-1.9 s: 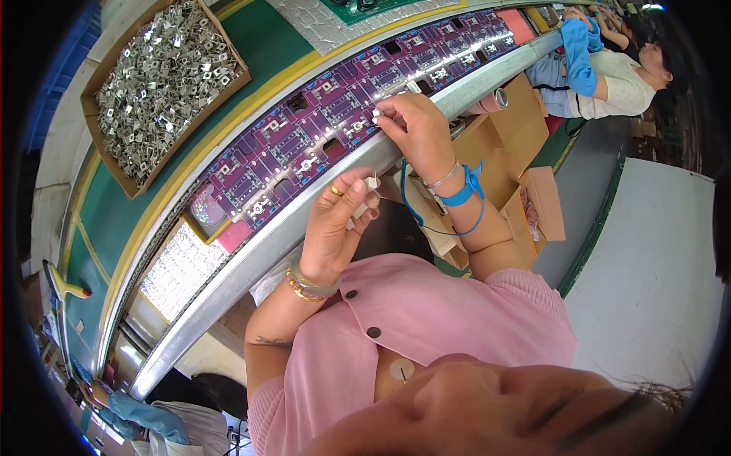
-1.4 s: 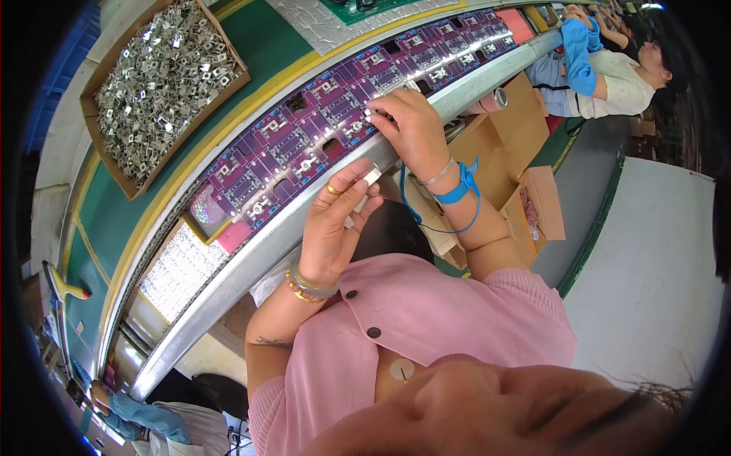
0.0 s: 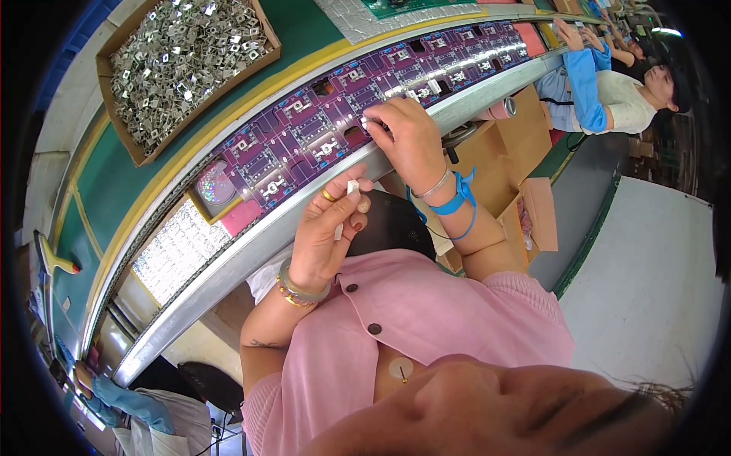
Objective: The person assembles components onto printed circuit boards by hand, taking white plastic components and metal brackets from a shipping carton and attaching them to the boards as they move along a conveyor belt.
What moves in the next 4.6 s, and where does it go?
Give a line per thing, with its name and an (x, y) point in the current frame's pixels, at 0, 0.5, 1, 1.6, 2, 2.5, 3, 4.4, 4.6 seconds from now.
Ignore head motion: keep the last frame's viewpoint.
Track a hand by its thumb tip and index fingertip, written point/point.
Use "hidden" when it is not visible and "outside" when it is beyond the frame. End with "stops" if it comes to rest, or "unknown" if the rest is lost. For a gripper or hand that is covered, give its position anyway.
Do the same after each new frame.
white plastic component: (353, 186) (353, 188) (350, 140) (339, 138) (411, 98) stops
white plastic component: hidden hidden (327, 244) (327, 199) (330, 209) (329, 160) (314, 160) hidden hidden
white plastic component: (338, 231) (335, 234) (332, 234) (329, 233) (326, 236) (313, 244) (313, 250) (291, 180) (289, 181)
left hand: (350, 184)/(363, 171) (350, 193)/(353, 172) (327, 201)/(337, 180) (321, 191)/(345, 171) (320, 199)/(332, 165) (331, 242)/(324, 192) (311, 228)/(347, 226) (264, 219)/(236, 200) (269, 217)/(241, 198)
right hand: (373, 128)/(374, 117) (365, 180)/(357, 163) (356, 144)/(360, 131) (347, 141)/(349, 127) (340, 209)/(331, 195) (341, 166)/(337, 148) (329, 161)/(325, 148) (310, 177)/(306, 164) (308, 179)/(305, 167)

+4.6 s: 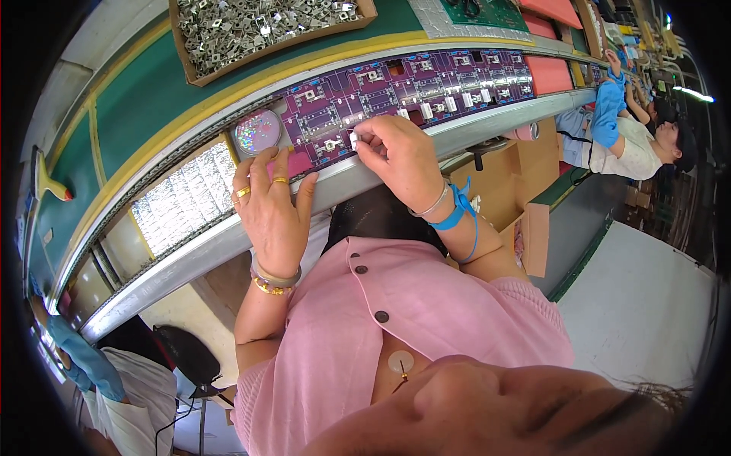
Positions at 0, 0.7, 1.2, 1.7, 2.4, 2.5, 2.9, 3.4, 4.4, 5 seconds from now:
purple circuit board panel: (340, 112) (340, 112) (340, 112) (340, 112) (340, 112) (340, 112) (340, 112) (340, 112) (504, 70) (531, 73)
white plastic component: (354, 140) (444, 106) (444, 106) (444, 106) (444, 106) (444, 106) hidden hidden hidden hidden
left hand: (312, 176)/(287, 149) (318, 175)/(293, 148) (377, 154)/(354, 119) (363, 150)/(357, 111) (337, 169)/(330, 137) (338, 169)/(333, 137) (340, 169)/(337, 137) unknown
right hand: (362, 147)/(364, 134) (371, 130)/(376, 120) (485, 191)/(484, 189) (487, 187)/(490, 183) (423, 127)/(428, 116) (422, 126)/(427, 115) (416, 120)/(420, 109) (414, 120)/(417, 107) (453, 73)/(456, 68) (338, 167)/(347, 113)

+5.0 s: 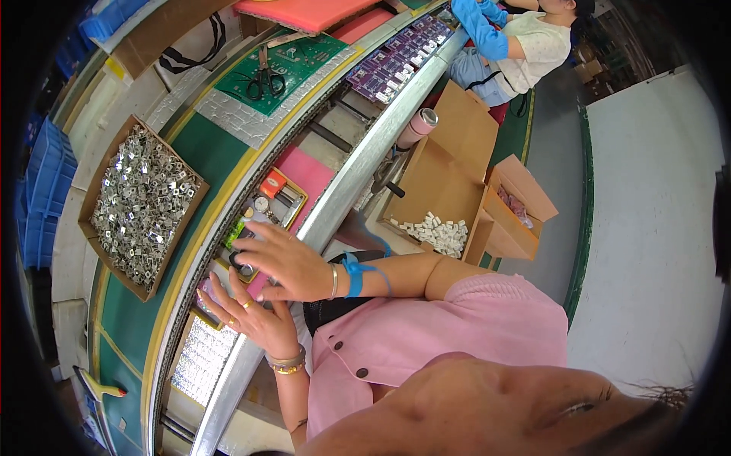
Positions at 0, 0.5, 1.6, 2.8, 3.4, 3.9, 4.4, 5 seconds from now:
left hand: (269, 282)/(232, 269) (271, 283)/(214, 284) unknown
right hand: (263, 300)/(240, 262) (268, 293)/(247, 271) (269, 290)/(250, 277) (270, 287)/(252, 280) (274, 277)/(256, 272) (272, 276)/(257, 274) stops

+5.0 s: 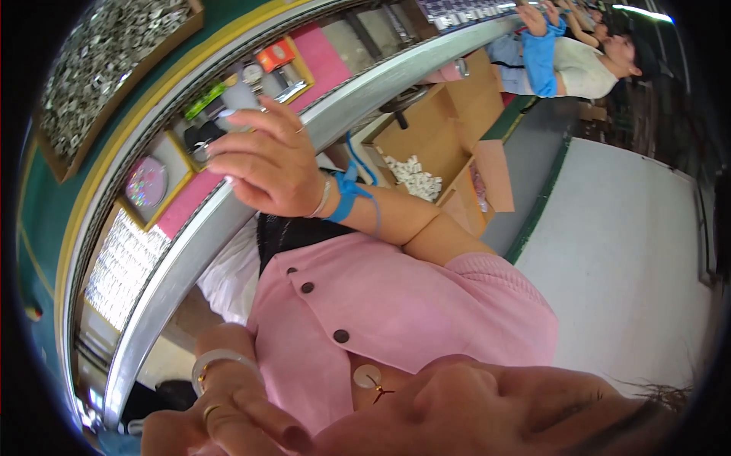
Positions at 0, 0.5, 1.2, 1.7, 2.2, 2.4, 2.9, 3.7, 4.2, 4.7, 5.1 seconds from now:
right hand: (233, 174)/(218, 169) (233, 174)/(218, 172) (234, 174)/(218, 172) (235, 176)/(219, 174) (247, 166)/(230, 160) (244, 167)/(227, 160) (227, 187)/(206, 186) (218, 207)/(199, 206) (206, 192)/(198, 117) (225, 158)/(219, 87) (213, 167)/(210, 90)

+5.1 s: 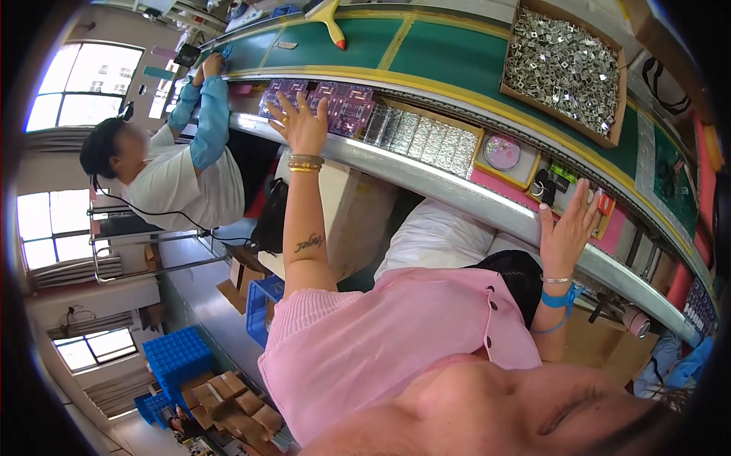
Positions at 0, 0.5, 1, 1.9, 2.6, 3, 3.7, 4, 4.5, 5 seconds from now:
purple circuit board panel: (340, 108) (393, 121) (382, 122) (382, 122) (382, 122) (382, 122) (382, 122) (382, 122) (485, 154) (519, 167)
purple circuit board panel: (282, 96) (282, 96) hidden hidden hidden hidden (297, 100) (318, 105) (396, 120) (434, 131)
left hand: (330, 103)/(302, 94) (378, 127)/(362, 107) (336, 127)/(337, 102) (314, 98)/(306, 80) (415, 119)/(423, 98) (510, 133)/(524, 120) (329, 102)/(294, 98) (360, 107)/(320, 97) (431, 145)/(392, 112) (450, 169)/(428, 129)
right hand: (542, 203)/(584, 180) (545, 206)/(587, 183) (505, 189)/(555, 164) (508, 192)/(559, 168) (677, 324)/(687, 306) (648, 266)/(660, 252) (619, 224)/(640, 210) (622, 220)/(642, 207) (590, 208)/(606, 191) (604, 209)/(614, 198)

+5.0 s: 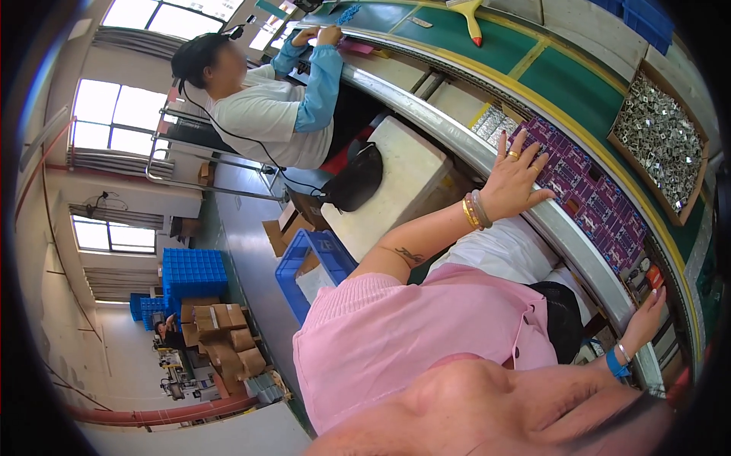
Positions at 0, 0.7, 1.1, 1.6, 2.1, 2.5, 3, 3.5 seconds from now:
left hand: (555, 199)/(547, 155) (506, 136)/(485, 90) (515, 147)/(504, 99) (506, 136)/(496, 89) (337, 132)/(312, 110) (374, 149)/(370, 127) (344, 149)/(327, 129) (446, 86)/(422, 57)
right hand: (654, 293)/(665, 287) (651, 296)/(662, 289) (656, 289)/(680, 285) (655, 286)/(681, 284) (657, 291)/(682, 292) (656, 288)/(681, 288) (652, 286)/(677, 282) unknown

